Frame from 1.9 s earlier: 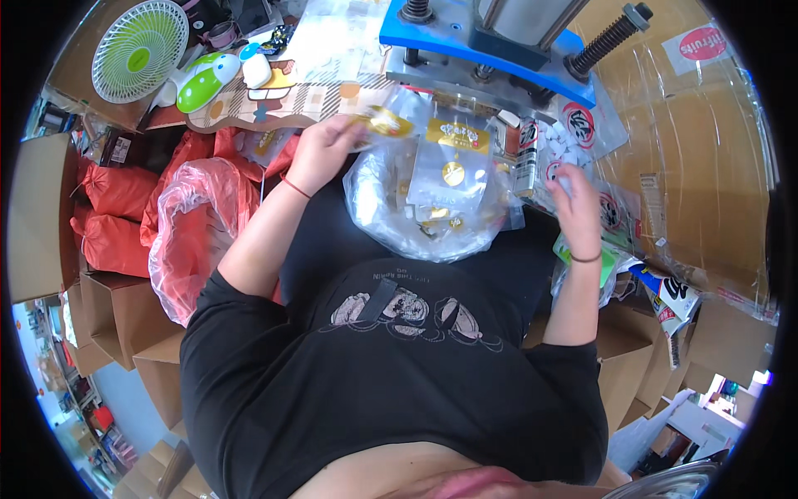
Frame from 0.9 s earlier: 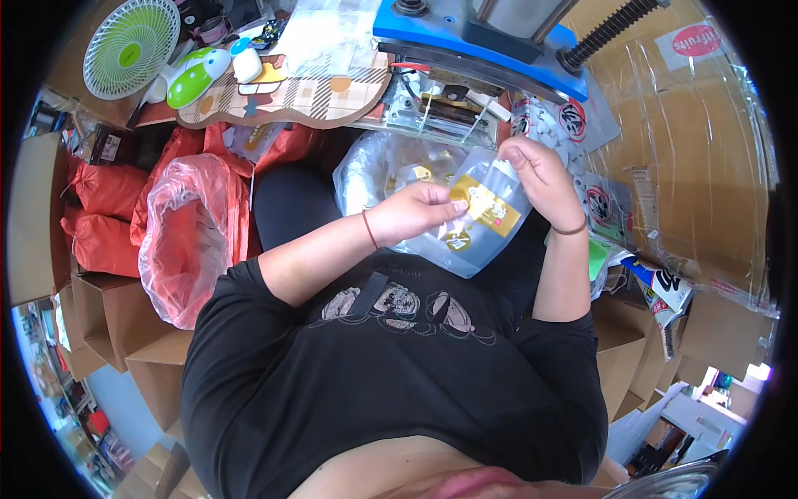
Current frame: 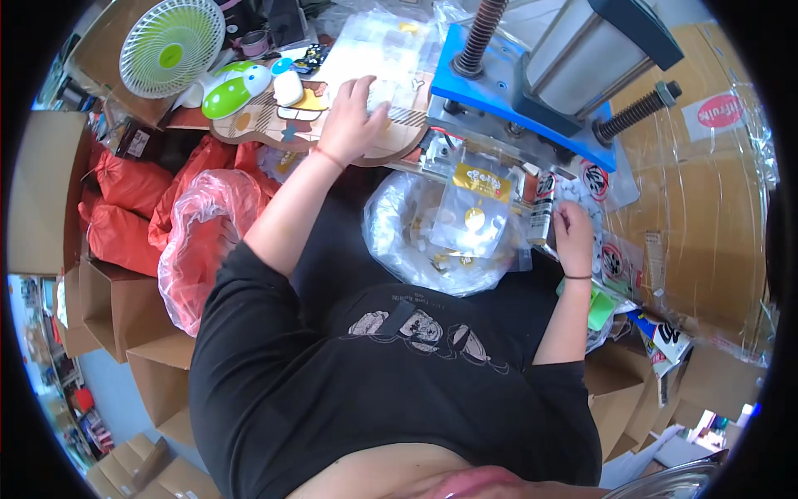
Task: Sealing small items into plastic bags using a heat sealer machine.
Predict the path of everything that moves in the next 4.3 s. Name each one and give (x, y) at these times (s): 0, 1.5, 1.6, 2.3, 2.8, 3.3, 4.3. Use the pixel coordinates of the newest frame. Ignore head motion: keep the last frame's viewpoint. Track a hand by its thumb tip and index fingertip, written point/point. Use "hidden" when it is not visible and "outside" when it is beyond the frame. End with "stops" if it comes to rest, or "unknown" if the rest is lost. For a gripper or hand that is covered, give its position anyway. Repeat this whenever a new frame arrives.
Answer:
clear pouch with gold label: (380, 81) (475, 199) (473, 206) (473, 203) hidden hidden hidden
clear pouch with gold label: hidden hidden hidden (377, 145) (486, 246) (474, 202) (457, 233)
small white plastic spout: hidden hidden (568, 224) (578, 228) (524, 202) hidden hidden
left hand: (381, 106)/(368, 83) (479, 197)/(485, 192) (469, 185)/(470, 178) (391, 170)/(391, 152) (478, 238)/(481, 240) (476, 194)/(481, 187) (414, 240)/(427, 220)
right hand: (557, 214)/(562, 211) (563, 223)/(561, 210) (567, 223)/(569, 208) (569, 227)/(572, 223) (526, 198)/(523, 188) (561, 219)/(566, 209) (553, 205)/(557, 205)

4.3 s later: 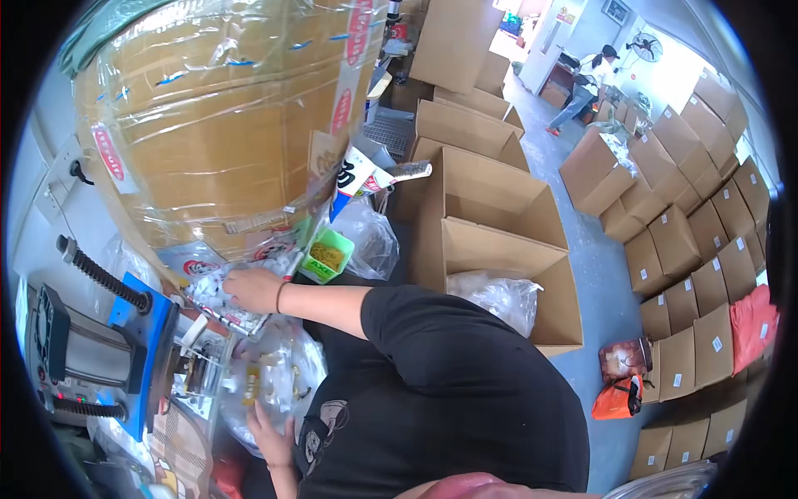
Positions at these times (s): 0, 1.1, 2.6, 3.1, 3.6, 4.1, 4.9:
left hand: (278, 418)/(258, 407) (173, 475)/(166, 477) (252, 436)/(255, 441) (251, 442)/(261, 443) (275, 384)/(274, 386) (268, 433)/(284, 433) (267, 443)/(260, 433)
right hand: (234, 299)/(235, 292) (246, 285)/(245, 277) (308, 369)/(294, 364) (309, 397)/(296, 392) (290, 317)/(287, 313) (290, 311)/(290, 310) (308, 300)/(311, 293)

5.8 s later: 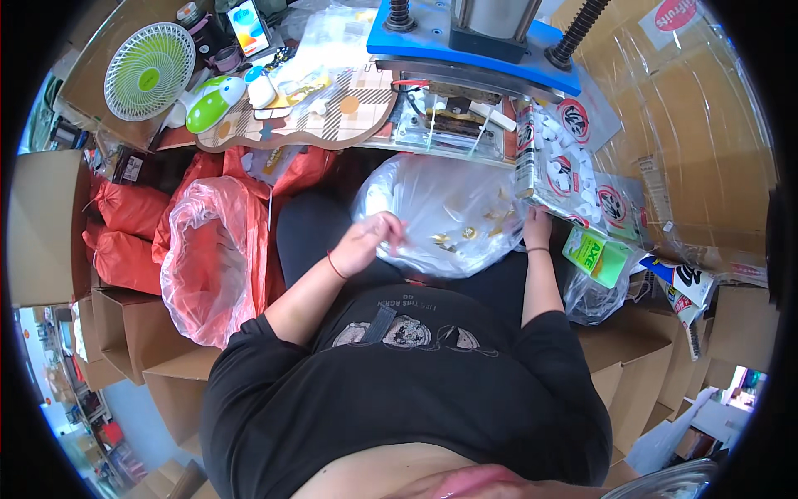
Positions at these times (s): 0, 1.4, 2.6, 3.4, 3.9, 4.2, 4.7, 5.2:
left hand: (384, 230)/(402, 232) (429, 224)/(436, 185) (420, 207)/(415, 203) (429, 213)/(438, 207) (426, 211)/(431, 210) (424, 216)/(428, 218) (423, 206)/(422, 206) (407, 242)/(399, 240)
right hand: (527, 208)/(534, 208) (433, 227)/(438, 225) (425, 207)/(427, 211) (437, 222)/(439, 219) (436, 218)/(438, 217) (425, 214)/(424, 201) (433, 216)/(424, 205) (438, 219)/(435, 211)

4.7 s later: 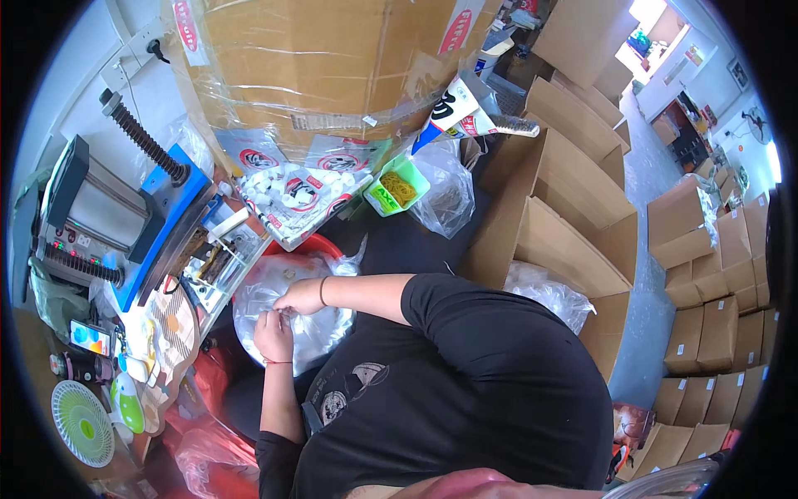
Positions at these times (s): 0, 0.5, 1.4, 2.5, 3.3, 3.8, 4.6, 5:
clear plastic bag of pouches: (294, 309) (294, 306) (292, 311) (471, 305) (475, 297) (465, 298) (497, 299) (484, 284)
left hand: (279, 316)/(277, 317) (305, 342)/(300, 347) (262, 347)/(279, 328) unknown
right hand: (291, 312)/(281, 313) (299, 308)/(293, 306) (224, 272)/(228, 257) (578, 319)/(569, 296) (520, 326)/(507, 309) (493, 283)/(484, 249) (537, 296)/(525, 262) (557, 203)/(547, 145)

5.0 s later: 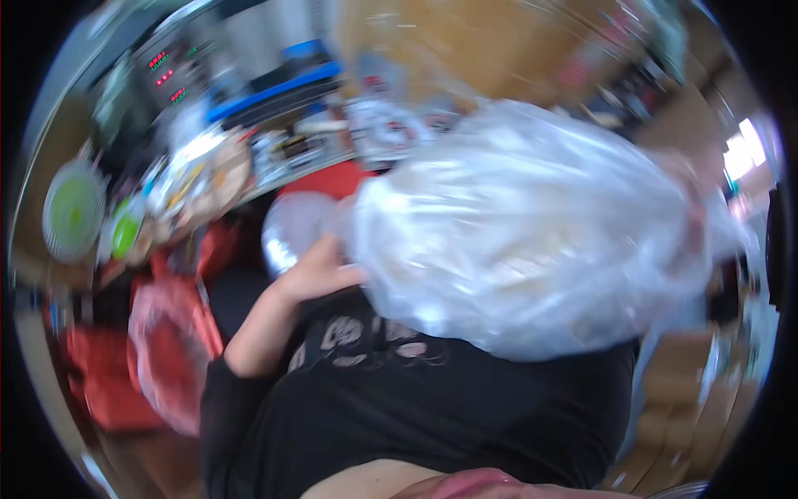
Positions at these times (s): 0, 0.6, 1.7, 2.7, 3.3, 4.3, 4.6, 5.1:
clear plastic bag of pouches: (524, 235) (430, 227) (355, 220) (481, 233) (518, 261) (464, 244) (553, 287) hidden
empty clear plastic liner bag: (299, 231) (299, 231) (299, 231) (299, 231) (299, 231) (299, 231) (330, 235) (334, 235)
left hand: (374, 277)/(380, 241) (398, 279)/(405, 256) (355, 278)/(352, 248) (348, 286)/(347, 260) (369, 301)/(379, 286) (368, 298)/(370, 284) (276, 250)/(279, 257) (300, 278)/(288, 277)
right hand: (600, 174)/(603, 138) (426, 160)/(423, 119) (305, 280)/(284, 253) (590, 237)/(570, 209) (631, 281)/(621, 257) (568, 244)/(572, 221) (677, 292)/(679, 280) (485, 246)/(481, 227)

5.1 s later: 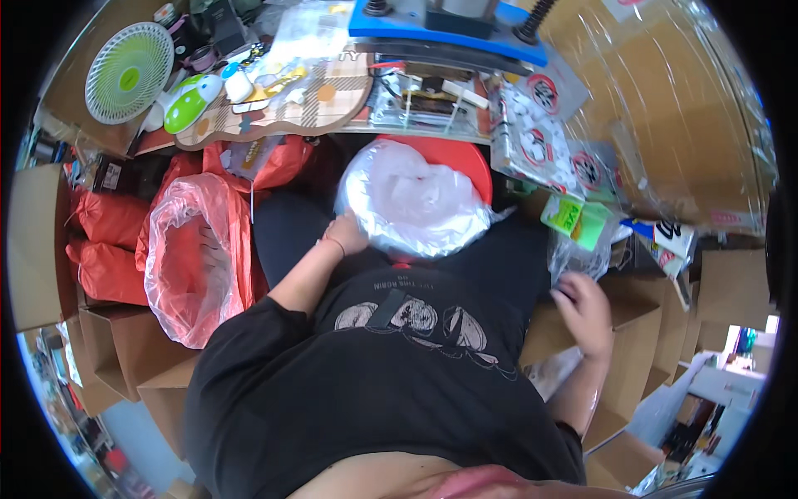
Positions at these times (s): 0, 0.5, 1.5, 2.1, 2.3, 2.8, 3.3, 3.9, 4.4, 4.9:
empty clear plastic liner bag: (414, 200) (391, 192) (385, 198) (400, 204) (413, 207) (408, 209) (406, 213) (409, 201) (403, 198) (406, 191)
left hand: (360, 227)/(347, 219) (336, 200)/(336, 196) (334, 204)/(327, 212) (373, 187)/(378, 167) (374, 172)/(379, 146) (363, 127)/(356, 110) (344, 183)/(347, 191) (344, 198)/(345, 188) (330, 224)/(332, 222) (348, 231)/(348, 227)
right hand: (559, 303)/(565, 283) (401, 256)/(400, 244) (386, 253)/(389, 240) (491, 212)/(491, 208) (509, 221)/(503, 215) (487, 143)/(495, 130) (477, 252)/(483, 249) (445, 277)/(439, 266) (414, 269)/(415, 267) (432, 260)/(439, 250)

